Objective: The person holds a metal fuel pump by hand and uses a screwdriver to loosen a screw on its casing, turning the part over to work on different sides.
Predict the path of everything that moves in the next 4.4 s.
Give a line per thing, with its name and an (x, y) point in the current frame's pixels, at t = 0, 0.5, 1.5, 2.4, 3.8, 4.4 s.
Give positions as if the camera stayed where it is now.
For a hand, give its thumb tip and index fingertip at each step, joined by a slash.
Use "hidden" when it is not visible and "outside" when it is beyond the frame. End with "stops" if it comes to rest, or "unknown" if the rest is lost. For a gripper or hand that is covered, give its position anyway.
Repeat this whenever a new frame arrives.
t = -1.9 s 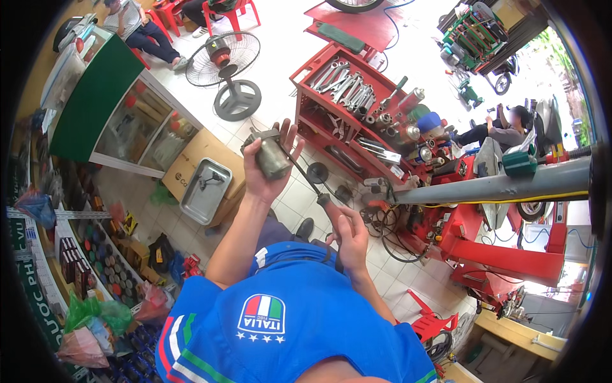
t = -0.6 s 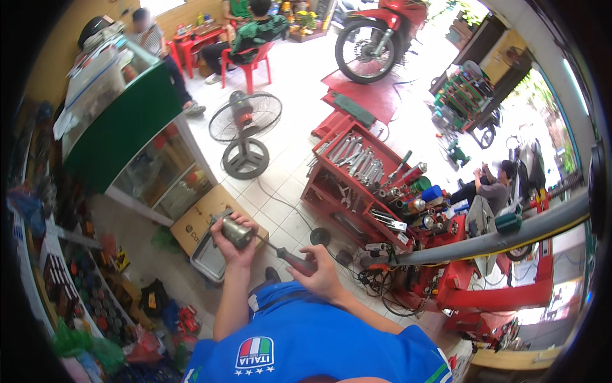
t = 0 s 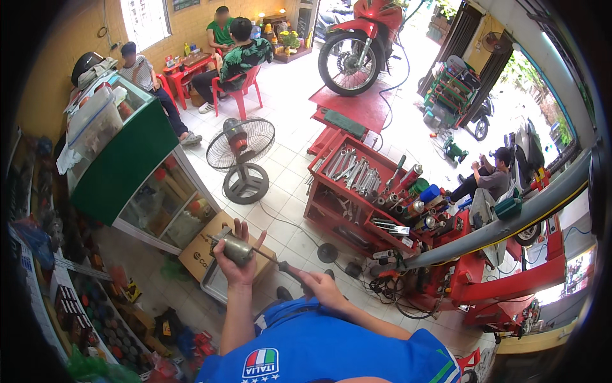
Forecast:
left hand: (222, 241)/(225, 224) (216, 245)/(226, 240) (212, 242)/(216, 227) (210, 242)/(216, 230) (210, 240)/(215, 221) (208, 243)/(214, 221)
right hand: (302, 272)/(300, 286) (304, 272)/(299, 274) (311, 264)/(296, 277) (305, 276)/(303, 265) (308, 276)/(305, 275) (311, 275)/(298, 284)

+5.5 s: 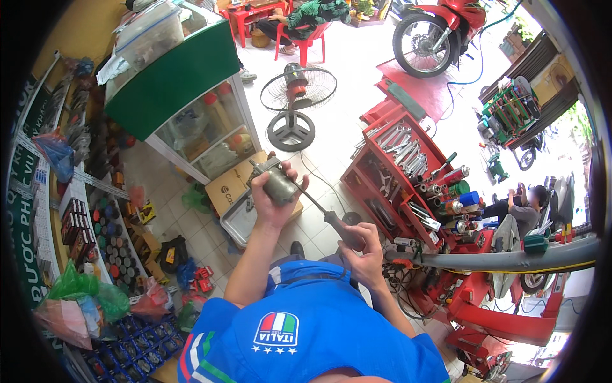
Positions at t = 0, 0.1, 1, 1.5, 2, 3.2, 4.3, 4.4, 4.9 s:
cylindrical metal fuel pump: (277, 185) (276, 185) (273, 186) (278, 189) (282, 192) (288, 182) (295, 180) stops
red and black handled screwdriver: (330, 217) (329, 218) (323, 218) (331, 224) (336, 223) (337, 230) (330, 226) (331, 226) (322, 232)
left hand: (267, 172)/(274, 153) (264, 174)/(271, 156) (259, 175)/(268, 158) (267, 178)/(276, 161) (270, 181)/(279, 163) (241, 180)/(286, 165) (258, 174)/(294, 166) (257, 174)/(294, 165) (251, 176)/(292, 170)
right hand: (341, 243)/(350, 223) (339, 245)/(350, 221) (347, 239)/(339, 229) (342, 245)/(345, 235) (348, 243)/(357, 223) (359, 246)/(356, 235) (349, 240)/(348, 229) (348, 242)/(348, 230) (340, 241)/(338, 231)

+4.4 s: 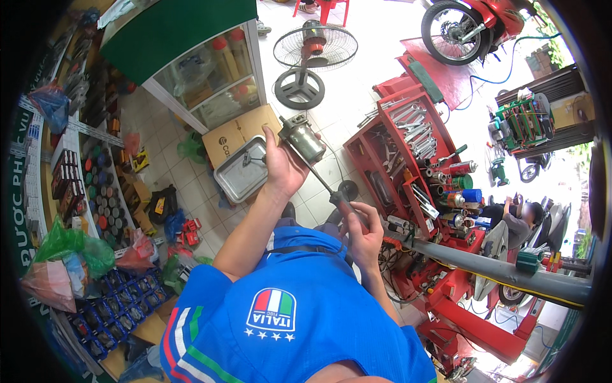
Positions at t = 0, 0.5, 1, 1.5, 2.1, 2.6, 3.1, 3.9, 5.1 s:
cylindrical metal fuel pump: (303, 140) (301, 144) (300, 147) (294, 154) (302, 159) (333, 165) (368, 177) (374, 181) (378, 184)
red and black handled screwdriver: (335, 196) (323, 201) (322, 203) (318, 203) (321, 209) (336, 217) (363, 229) (372, 233) (370, 235)
left hand: (262, 128)/(304, 124) (254, 130)/(301, 129) (256, 133)/(301, 132) (252, 140)/(293, 137) (258, 142)/(301, 139) (292, 143)/(331, 143) (337, 153)/(371, 161) (354, 157)/(378, 165) (366, 162)/(384, 168)
right hand: (350, 217)/(352, 204) (341, 214)/(340, 202) (325, 221)/(332, 217) (323, 226)/(333, 215) (324, 234)/(334, 222) (338, 245)/(347, 229) (361, 257)/(369, 238) (366, 259)/(373, 247) (364, 259)/(372, 248)

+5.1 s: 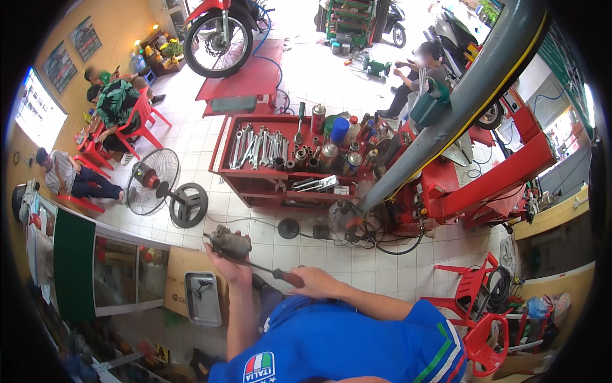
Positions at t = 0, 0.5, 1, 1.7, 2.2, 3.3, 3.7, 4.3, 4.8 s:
red and black handled screwdriver: (276, 273) (284, 266) (282, 267) (284, 269) (283, 268) (284, 267) (287, 265) (279, 268) (278, 267)
right hand: (290, 292)/(292, 277) (296, 284)/(292, 267) (300, 282)/(293, 265) (301, 287)/(293, 267) (301, 290)/(294, 266) (299, 286)/(295, 267) (299, 281)/(300, 268) (298, 278)/(296, 260) (301, 263)/(298, 247)

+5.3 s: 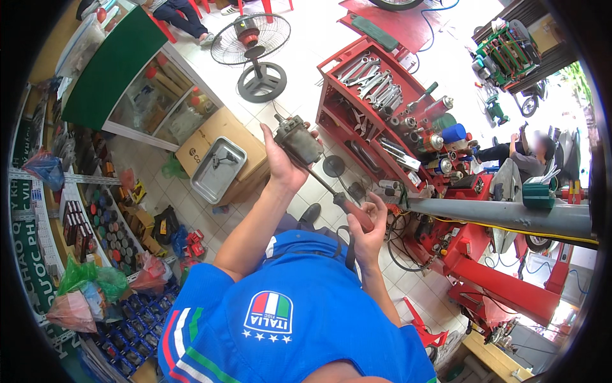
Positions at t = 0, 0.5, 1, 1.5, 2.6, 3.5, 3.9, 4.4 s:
cylindrical metal fuel pump: (298, 141) (302, 140) (300, 143) (294, 146) (302, 152) (300, 148) (297, 145) (287, 149)
red and black handled screwdriver: (338, 197) (339, 198) (336, 201) (332, 201) (353, 199) (351, 192) (348, 191) (337, 193)
left hand: (259, 127)/(299, 123) (259, 129)/(305, 123) (255, 134)/(302, 129) (246, 136)/(296, 129) (257, 138)/(303, 135) (255, 134)/(302, 131) (252, 131)/(299, 127) (283, 129)/(291, 129)
right hand: (364, 211)/(371, 193) (363, 210)/(363, 195) (357, 211)/(355, 200) (353, 214)/(351, 203) (374, 210)/(366, 206) (386, 207)/(368, 196) (381, 206)/(368, 194) (348, 213)/(355, 201)

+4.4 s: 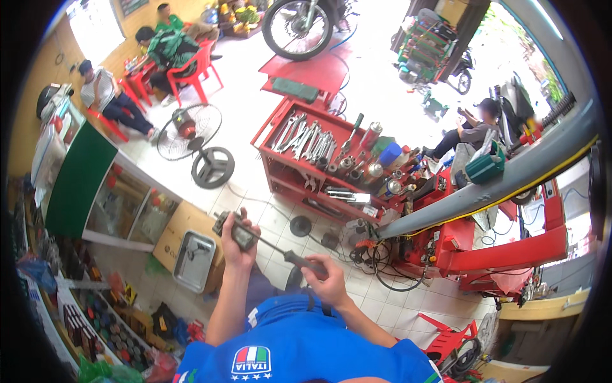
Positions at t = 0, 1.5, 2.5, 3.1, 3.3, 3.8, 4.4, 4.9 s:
cylindrical metal fuel pump: (237, 231) (256, 208) (200, 209) (188, 219) (196, 219) (221, 224) (263, 245) (301, 263)
red and black handled screwdriver: (290, 256) (315, 249) (255, 257) (242, 264) (247, 270) (255, 281) (281, 304) (312, 317)
left hand: (229, 215)/(236, 212) (240, 194)/(263, 178) (186, 196)/(202, 180) (175, 205)/(190, 190) (182, 205)/(200, 190) (209, 207)/(232, 197) (256, 227)/(279, 224) (299, 244)/(323, 246)
right hand: (305, 269)/(309, 257) (334, 266)/(329, 260) (267, 277)/(272, 269) (253, 283)/(262, 277) (256, 291)/(266, 286) (271, 308)/(272, 295) (290, 325)/(298, 311) (315, 339)/(322, 328)

